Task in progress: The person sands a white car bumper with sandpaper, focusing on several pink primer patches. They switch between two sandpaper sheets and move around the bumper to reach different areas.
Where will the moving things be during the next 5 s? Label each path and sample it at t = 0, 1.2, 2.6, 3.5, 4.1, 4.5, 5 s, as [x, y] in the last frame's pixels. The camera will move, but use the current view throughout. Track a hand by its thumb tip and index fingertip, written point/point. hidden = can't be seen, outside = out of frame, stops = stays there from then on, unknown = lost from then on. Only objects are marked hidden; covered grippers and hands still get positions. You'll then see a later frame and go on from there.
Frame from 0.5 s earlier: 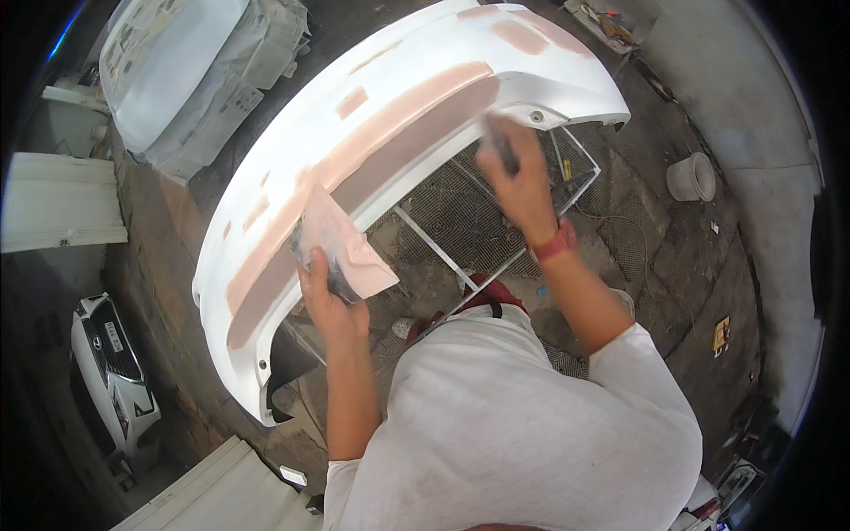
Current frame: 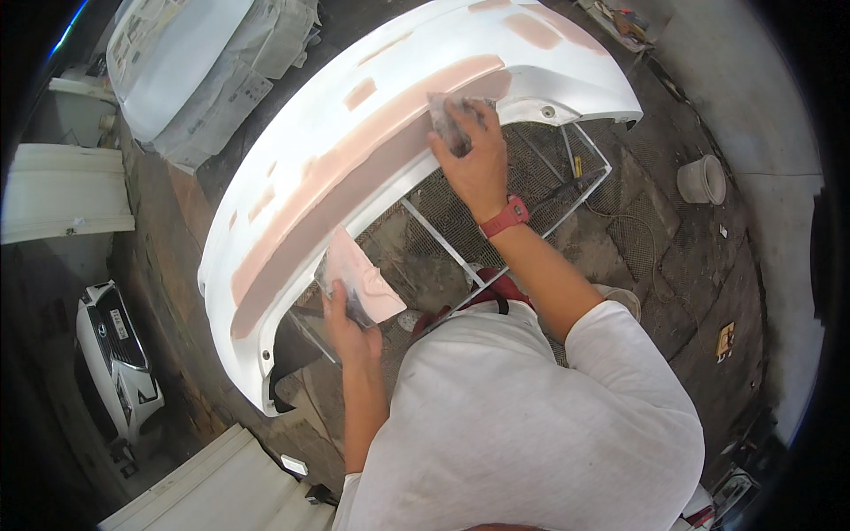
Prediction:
flat plate covered with pink putty: [356, 280] [346, 279] [336, 282] [324, 263] [320, 302] [303, 319] [293, 293]
small grey putty spreader: [456, 121] [447, 111] [432, 122] [377, 265] [430, 136] [371, 197] [322, 310]
left hand: [333, 282]/[333, 264] [324, 284]/[325, 268] [315, 289]/[316, 272] [305, 276]/[300, 259] [300, 310]/[303, 292] [283, 324]/[288, 308] [272, 303]/[270, 282]
right hand: [436, 137]/[452, 106] [428, 125]/[449, 96] [414, 138]/[433, 106] [393, 301]/[366, 266] [405, 153]/[428, 120] [356, 219]/[355, 187] [337, 338]/[316, 300]

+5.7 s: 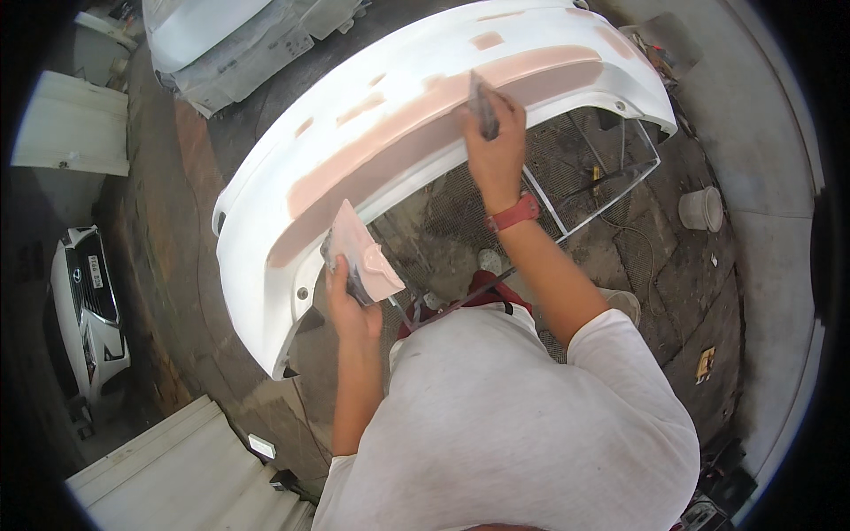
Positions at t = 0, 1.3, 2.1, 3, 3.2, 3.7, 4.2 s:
flat plate covered with pink putty: [360, 254] [344, 262] [332, 256] [322, 290] [314, 287] [296, 273] [271, 298]
small grey putty spreader: [482, 105] [467, 115] [400, 220] [393, 172] [387, 192] [350, 283] [382, 164]
left hand: [336, 257]/[341, 241] [322, 267]/[326, 250] [309, 263]/[310, 248] [299, 295]/[304, 279] [293, 293]/[297, 274] [277, 280]/[280, 261] [256, 305]/[263, 286]
right hand: [464, 114]/[483, 91] [444, 129]/[471, 102] [396, 254]/[383, 216] [368, 194]/[377, 158] [367, 216]/[365, 184] [362, 322]/[338, 290] [364, 178]/[386, 145]

